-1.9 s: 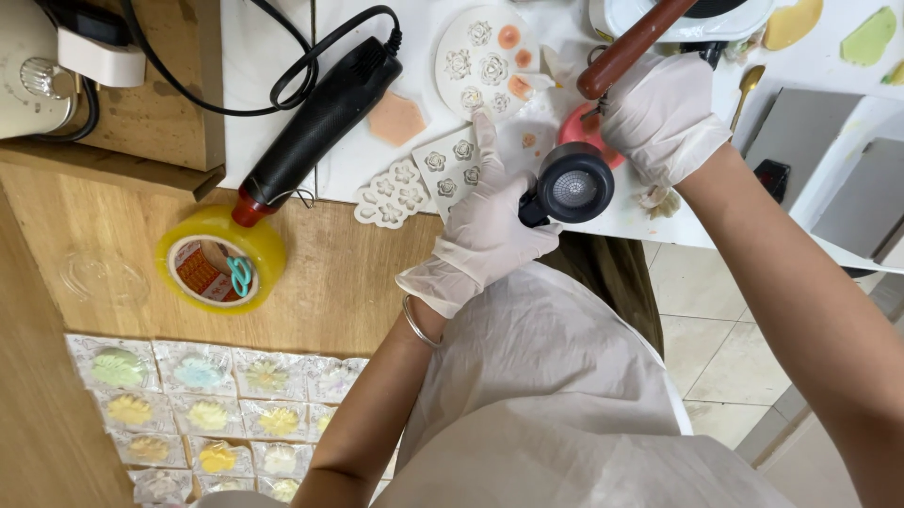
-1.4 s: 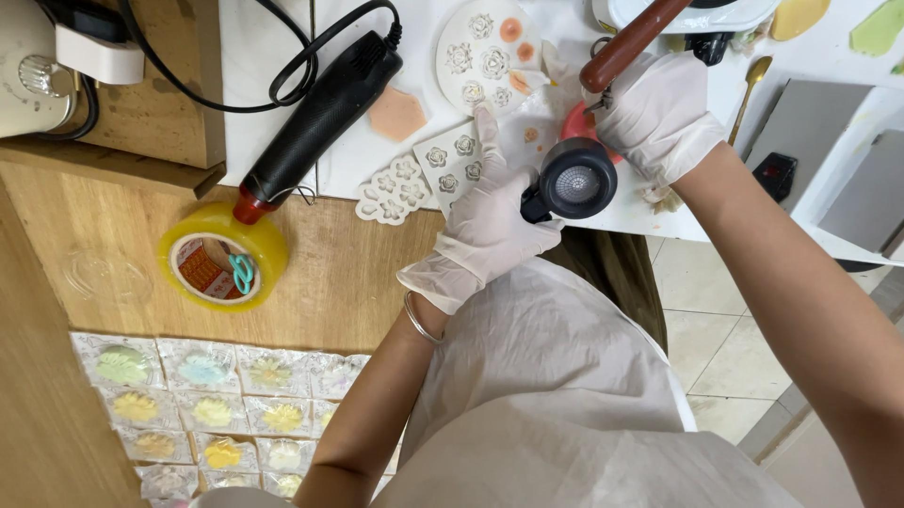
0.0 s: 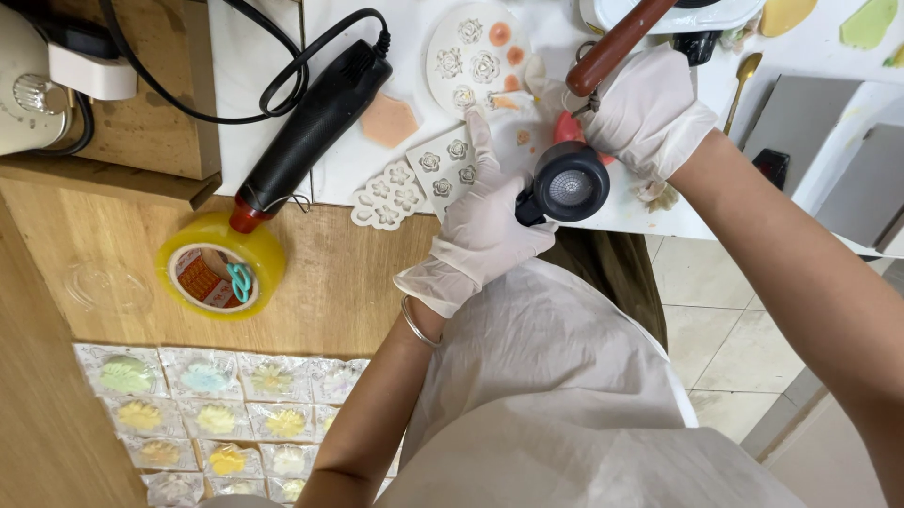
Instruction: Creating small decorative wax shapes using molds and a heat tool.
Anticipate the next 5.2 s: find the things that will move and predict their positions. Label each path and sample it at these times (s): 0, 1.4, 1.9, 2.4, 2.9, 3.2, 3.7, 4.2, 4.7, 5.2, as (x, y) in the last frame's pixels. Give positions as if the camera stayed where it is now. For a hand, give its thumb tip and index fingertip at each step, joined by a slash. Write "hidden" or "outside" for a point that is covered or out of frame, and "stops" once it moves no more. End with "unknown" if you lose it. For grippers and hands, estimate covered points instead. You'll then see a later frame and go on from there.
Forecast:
yellow-handled palette knife: (538, 99) (553, 94) (551, 90) (548, 100) (549, 102) (559, 96) hidden hidden hidden (543, 48)
left hand: (555, 224)/(531, 198) (548, 225)/(539, 182) (549, 223)/(545, 171) (549, 225)/(532, 194) (549, 226)/(534, 192) (549, 222)/(530, 201) (546, 226)/(539, 185) (547, 223)/(535, 186) (549, 218)/(529, 192) (548, 220)/(532, 184)
right hand: (586, 95)/(594, 89) (603, 104)/(600, 93) (610, 115)/(602, 99) (602, 108)/(599, 87) (601, 116)/(607, 104) (612, 99)/(620, 90) (625, 102)/(623, 102) (627, 98)/(635, 101) (608, 71)/(617, 80) (578, 90)/(567, 65)

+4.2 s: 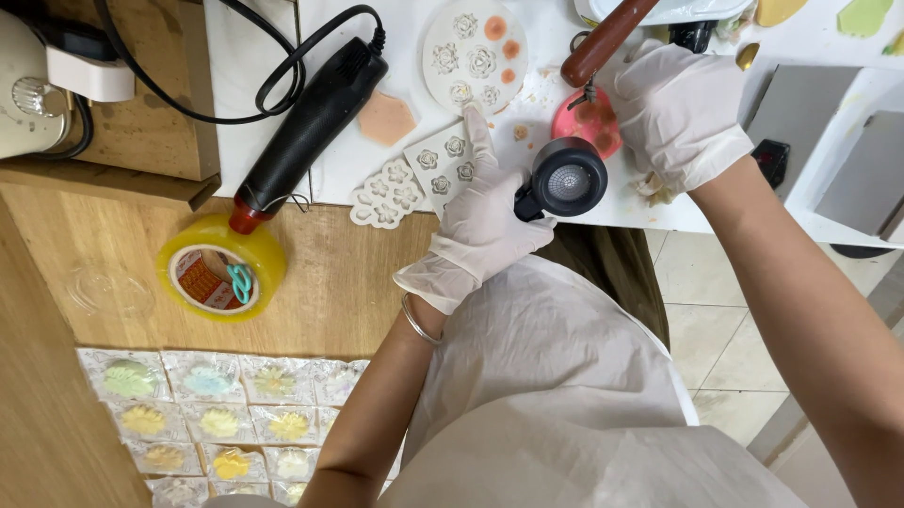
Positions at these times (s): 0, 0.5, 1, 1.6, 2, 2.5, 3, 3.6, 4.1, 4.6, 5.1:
black handheld blower fan: (565, 179) (567, 180) (566, 176) (563, 180) (561, 185) (550, 170) (534, 179) (540, 171) stops
yellow-handled palette knife: hidden hidden (544, 44) (523, 50) (559, 64) (688, 153) (620, 188) (598, 184) (607, 181) (602, 176) (598, 173)
left hand: (550, 220)/(538, 183) (552, 216)/(532, 190) (551, 217)/(535, 181) (550, 218)/(528, 190) (549, 223)/(528, 197) (552, 212)/(532, 185) (542, 216)/(506, 120) (545, 210)/(532, 128) (547, 207)/(523, 117) (542, 205)/(522, 127) (545, 206)/(527, 125)
right hand: (630, 93)/(639, 96) (611, 66)/(620, 74) (580, 86)/(569, 61) (581, 69)/(569, 63) (601, 84)/(586, 75) (688, 169)/(696, 130) (618, 201)/(622, 186) (601, 198)/(603, 186) (606, 194)/(613, 181) (604, 192)/(611, 176) (599, 187)/(609, 172)

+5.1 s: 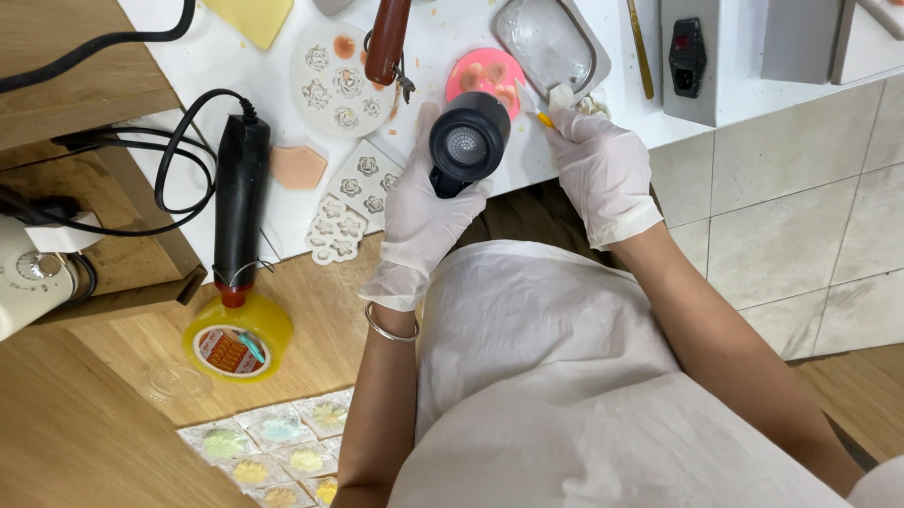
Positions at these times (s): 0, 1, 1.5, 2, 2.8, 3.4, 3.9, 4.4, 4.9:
yellow-handled palette knife: (544, 119) (535, 121) (520, 129) (528, 124) (521, 90) (523, 98) (513, 95) (509, 93) (532, 53)
left hand: (484, 177)/(436, 108) (485, 178)/(434, 111) (478, 180)/(423, 110) (479, 181)/(415, 109) (473, 178)/(408, 111) stops
right hand: (549, 131)/(555, 113) (540, 137)/(544, 115) (529, 143)/(529, 121) (533, 132)/(536, 111) (531, 88)/(537, 107) (534, 115)/(529, 101) (525, 108)/(524, 114) (517, 107)/(520, 95) (546, 64)/(543, 40)

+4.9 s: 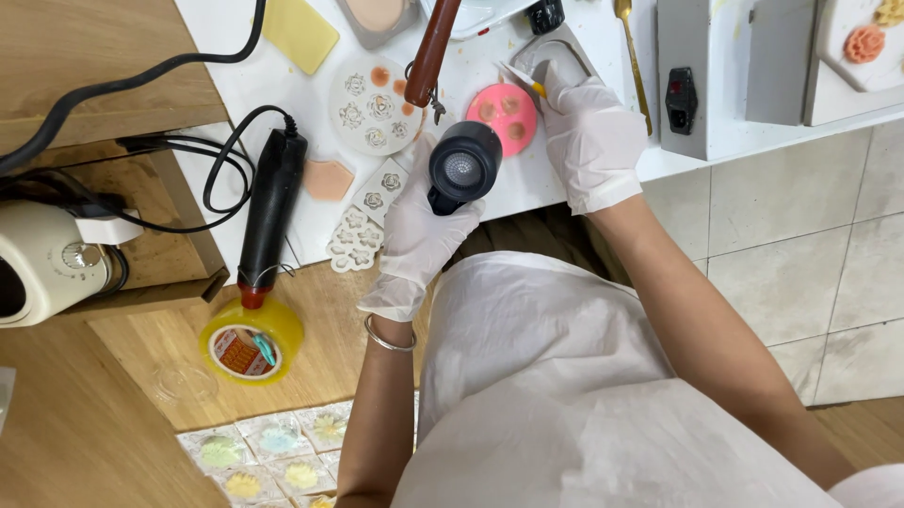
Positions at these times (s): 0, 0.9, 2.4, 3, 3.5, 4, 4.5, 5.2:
yellow-handled palette knife: (537, 87) (534, 127) (519, 112) (518, 121) (514, 126) (514, 123) (521, 120) (522, 128)
right hand: (549, 97)/(547, 77) (541, 138)/(543, 125) (538, 120)/(532, 118) (537, 125)/(532, 98) (534, 125)/(532, 108) (536, 128)/(529, 102) (534, 130)/(532, 96) (529, 137)/(535, 119)

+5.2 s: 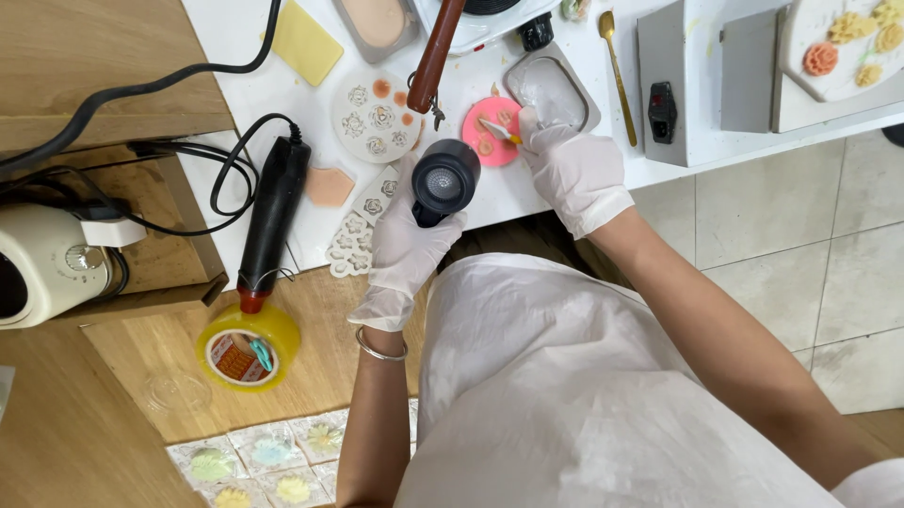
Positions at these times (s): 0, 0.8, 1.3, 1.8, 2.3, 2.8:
yellow-handled palette knife: (513, 138) (515, 154) (516, 159) (510, 159) (505, 162) (501, 164)
right hand: (520, 146)/(525, 130) (528, 152)/(524, 150) (523, 171)/(527, 160) (518, 172)/(521, 165) (512, 166)/(518, 163) (505, 173)/(510, 164)

